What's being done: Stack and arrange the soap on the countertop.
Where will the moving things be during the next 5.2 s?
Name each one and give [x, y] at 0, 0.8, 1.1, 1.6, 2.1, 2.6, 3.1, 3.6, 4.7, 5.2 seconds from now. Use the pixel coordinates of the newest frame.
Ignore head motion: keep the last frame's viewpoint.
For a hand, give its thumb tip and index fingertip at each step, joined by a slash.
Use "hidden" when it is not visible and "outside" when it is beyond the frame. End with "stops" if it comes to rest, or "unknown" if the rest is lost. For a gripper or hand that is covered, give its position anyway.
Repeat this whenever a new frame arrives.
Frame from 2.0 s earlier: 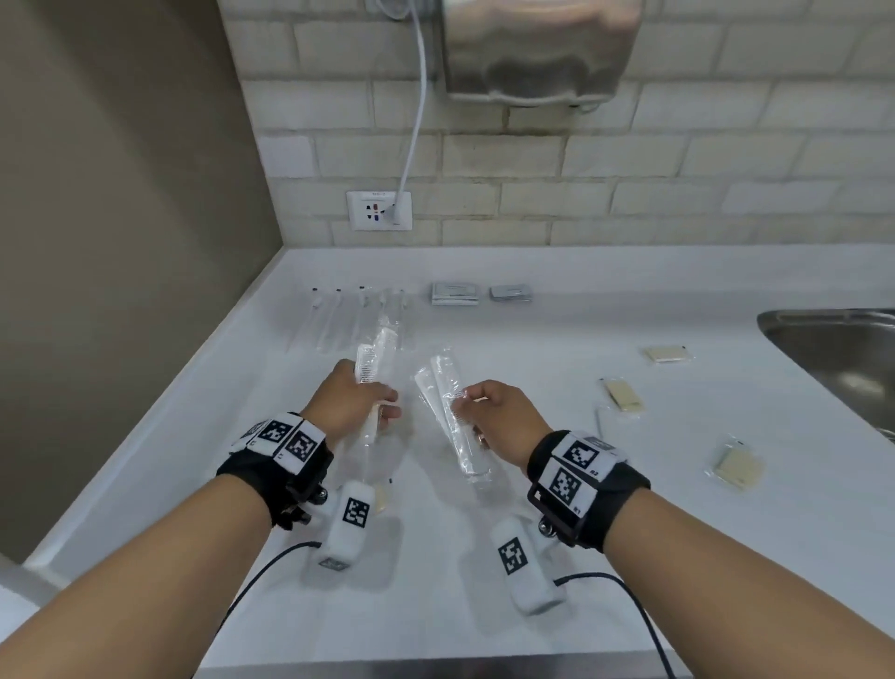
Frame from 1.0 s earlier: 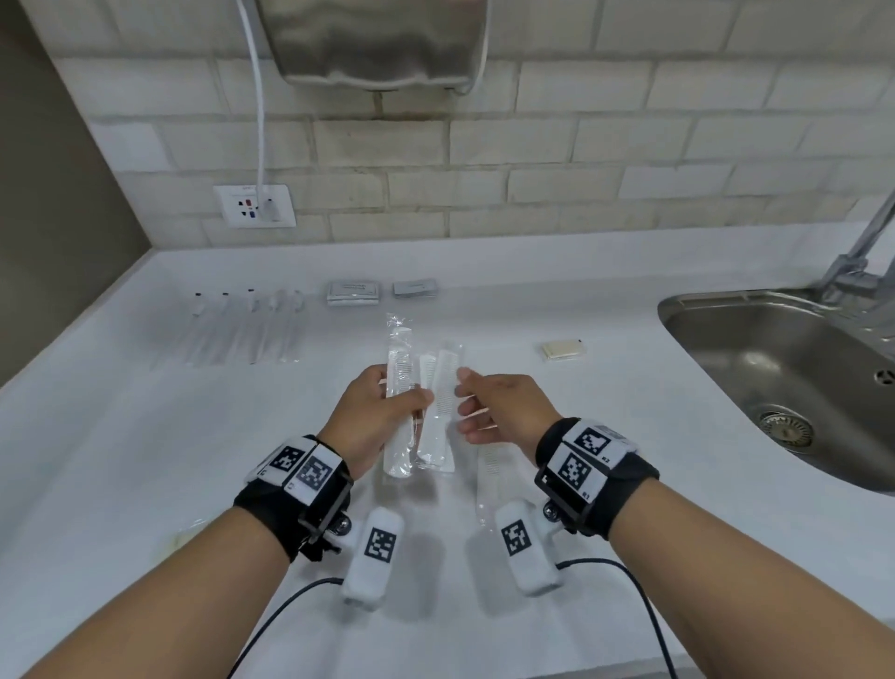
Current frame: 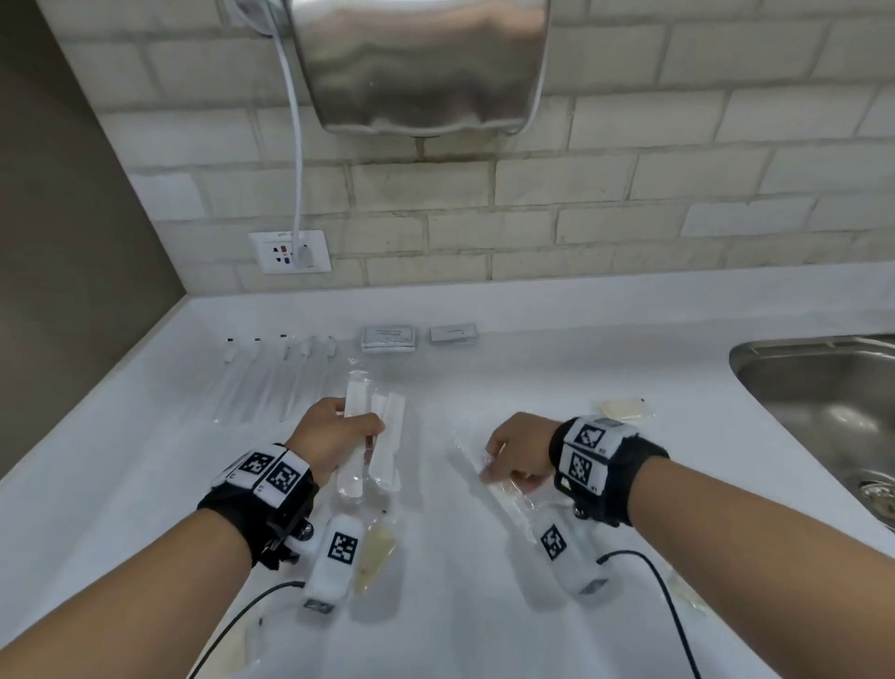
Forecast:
white combs in clear wrappers: [355, 434] [435, 398] [413, 384] [397, 401] [377, 411] [375, 404] [372, 405] [372, 405] [380, 382] [380, 385]
white combs in clear wrappers: [387, 441] [458, 403] [464, 408] [426, 376] [419, 375] [412, 378] [411, 377] [411, 376] [435, 385] [435, 385]
single white comb in clear wrapper: [496, 483] [486, 398] [486, 413] [480, 392] [474, 373] [474, 373] [474, 373] [474, 373] [477, 366] [478, 365]
left hand: [380, 425]/[376, 430] [441, 380]/[416, 366] [418, 371]/[406, 368] [405, 379]/[385, 377] [371, 391]/[362, 395] [375, 412]/[374, 393] [350, 411]/[354, 417] [350, 410]/[358, 406] [438, 419]/[434, 398] [438, 425]/[431, 410]
right hand: [484, 482]/[496, 475] [476, 382]/[493, 380] [455, 379]/[452, 363] [428, 406]/[417, 388] [397, 425]/[389, 403] [393, 427]/[388, 404] [393, 422]/[389, 401] [393, 422]/[389, 400] [471, 414]/[463, 402] [455, 423]/[449, 405]

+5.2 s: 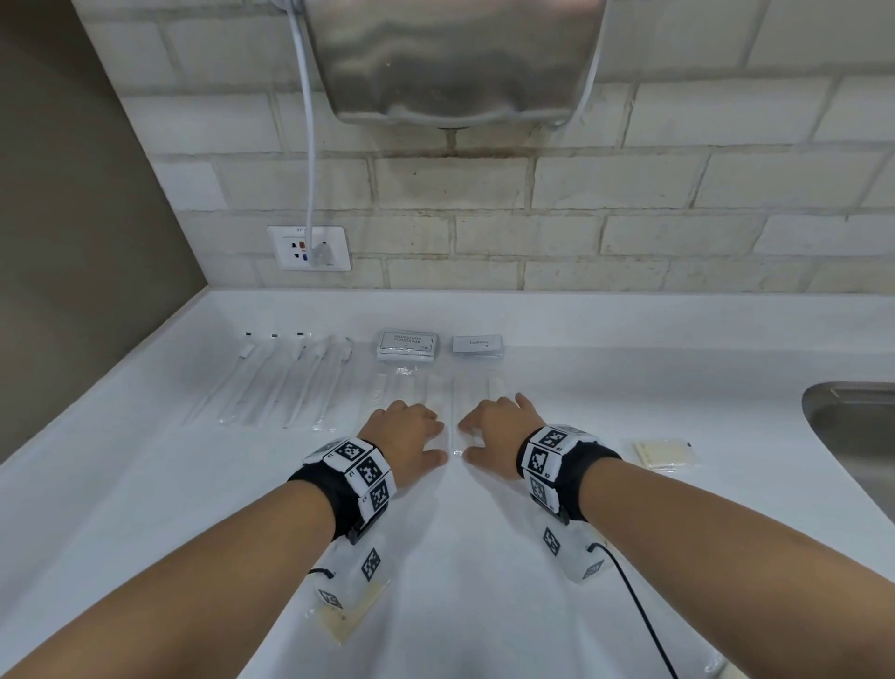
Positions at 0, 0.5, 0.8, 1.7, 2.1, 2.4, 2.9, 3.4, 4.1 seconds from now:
wrapped cream soap bar: [348, 615] [348, 615] [348, 615] [348, 615] [348, 615] [341, 613] [363, 620] [392, 590] [501, 588]
wrapped cream soap bar: hidden hidden hidden hidden outside outside outside [300, 637] [483, 637]
single white comb in clear wrapper: [496, 388] [496, 388] [497, 392] [489, 390] [494, 416] stops
left hand: [447, 450]/[442, 430] [448, 451]/[445, 421] [467, 449]/[470, 420] [468, 448]/[470, 416] [339, 465]/[344, 437] [225, 618]/[223, 556] outside/[195, 667] [300, 623]/[322, 583] [478, 563]/[503, 537]
right hand: [465, 450]/[462, 427] [465, 450]/[457, 418] [501, 441]/[493, 416] [492, 443]/[483, 415] [417, 525]/[410, 485] [376, 611]/[338, 581] [376, 642]/[370, 591] [412, 585]/[400, 572] [618, 620]/[590, 598]

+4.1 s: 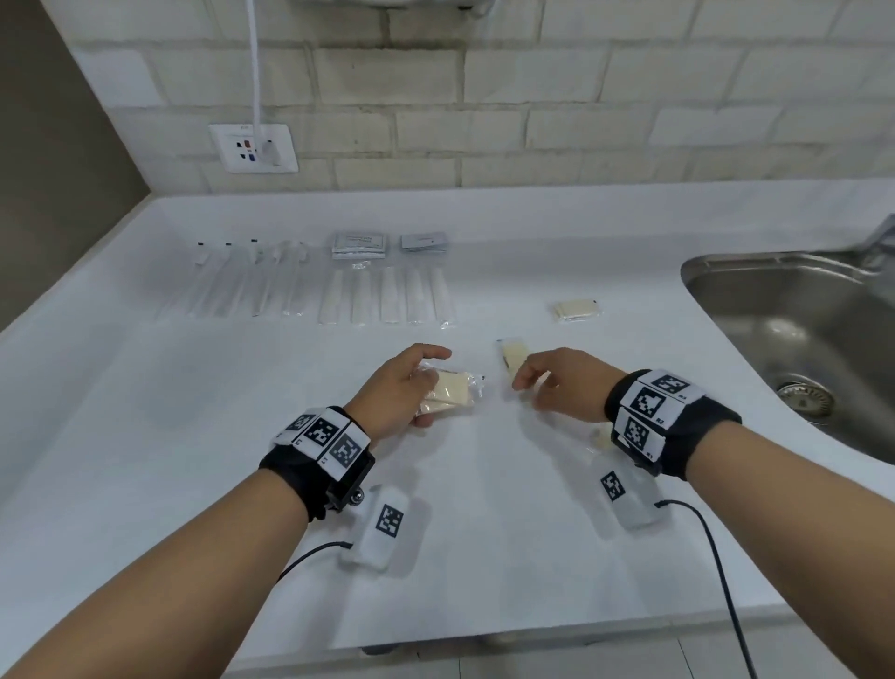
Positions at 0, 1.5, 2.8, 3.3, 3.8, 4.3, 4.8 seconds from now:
wrapped cream soap bar: [575, 308] [575, 308] [518, 348] [517, 348] [500, 358] [490, 373] [459, 377]
wrapped cream soap bar: [450, 388] [452, 386] [431, 385] [441, 361] [430, 367] [421, 356] [418, 360]
left hand: [432, 371]/[450, 355] [456, 356]/[464, 360] [413, 381]/[428, 364] [426, 361]/[445, 338] [419, 365]/[435, 338] [408, 353]/[423, 328] [408, 357]/[405, 318]
right hand: [534, 398]/[515, 389] [448, 375]/[453, 350] [535, 345]/[521, 329] [534, 365]/[505, 334] [502, 375]/[518, 353] [506, 387]/[484, 360] [469, 389]/[456, 350]

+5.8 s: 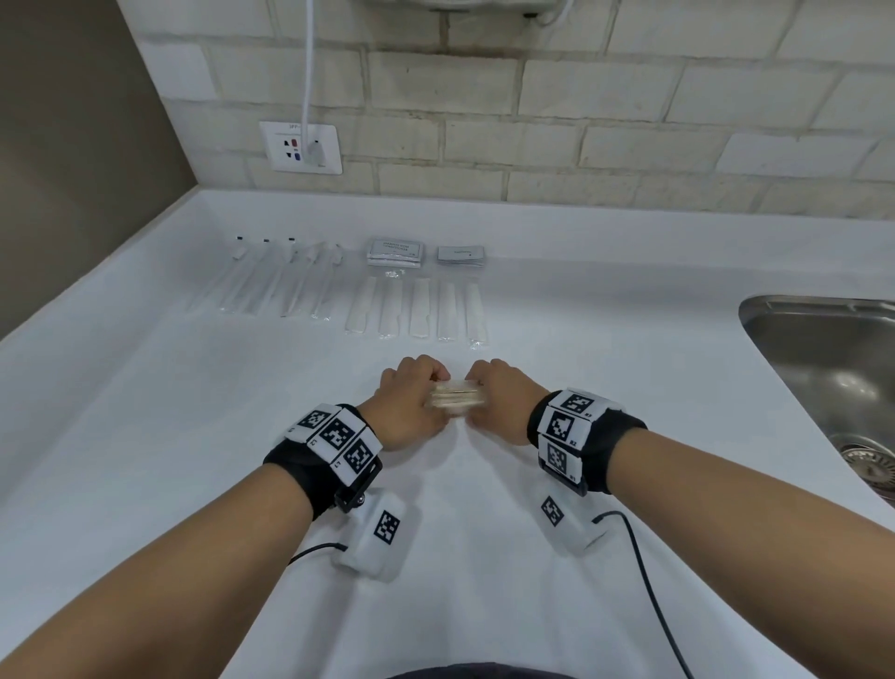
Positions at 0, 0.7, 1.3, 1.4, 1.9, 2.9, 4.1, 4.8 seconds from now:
wrapped cream soap bar: [456, 396] [461, 396] [466, 394] [463, 392] [462, 391] [451, 389] [459, 398] [542, 244]
left hand: [446, 412]/[444, 377] [450, 415]/[455, 362] [445, 406]/[454, 379] [449, 405]/[455, 379] [459, 411]/[453, 385] [447, 411]/[441, 363] [443, 411]/[437, 394] [534, 243]/[498, 234]
right hand: [471, 411]/[468, 386] [460, 427]/[462, 380] [472, 423]/[482, 382] [468, 428]/[477, 388] [451, 415]/[465, 388] [464, 413]/[465, 385] [471, 409]/[471, 392] [551, 255]/[561, 253]

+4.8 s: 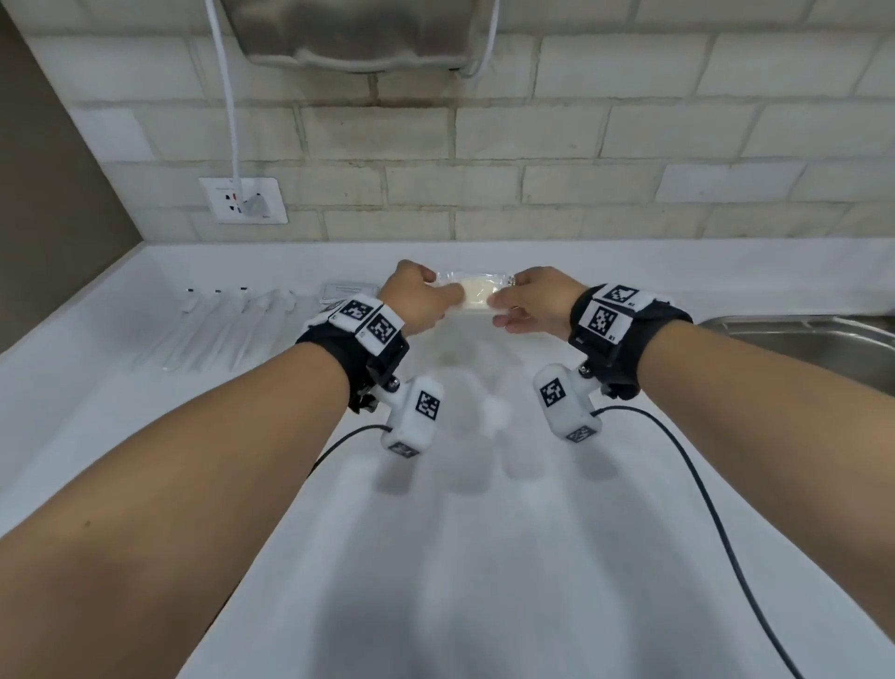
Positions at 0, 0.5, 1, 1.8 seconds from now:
wrapped cream soap bar: [477, 290] [524, 286] [506, 293] [503, 292]
left hand: [467, 291]/[435, 281] [511, 282]/[497, 292] [495, 293]/[483, 303] [495, 309]/[478, 290]
right hand: [486, 301]/[497, 298] [533, 289]/[542, 292] [520, 306]/[529, 297] [519, 311]/[535, 306]

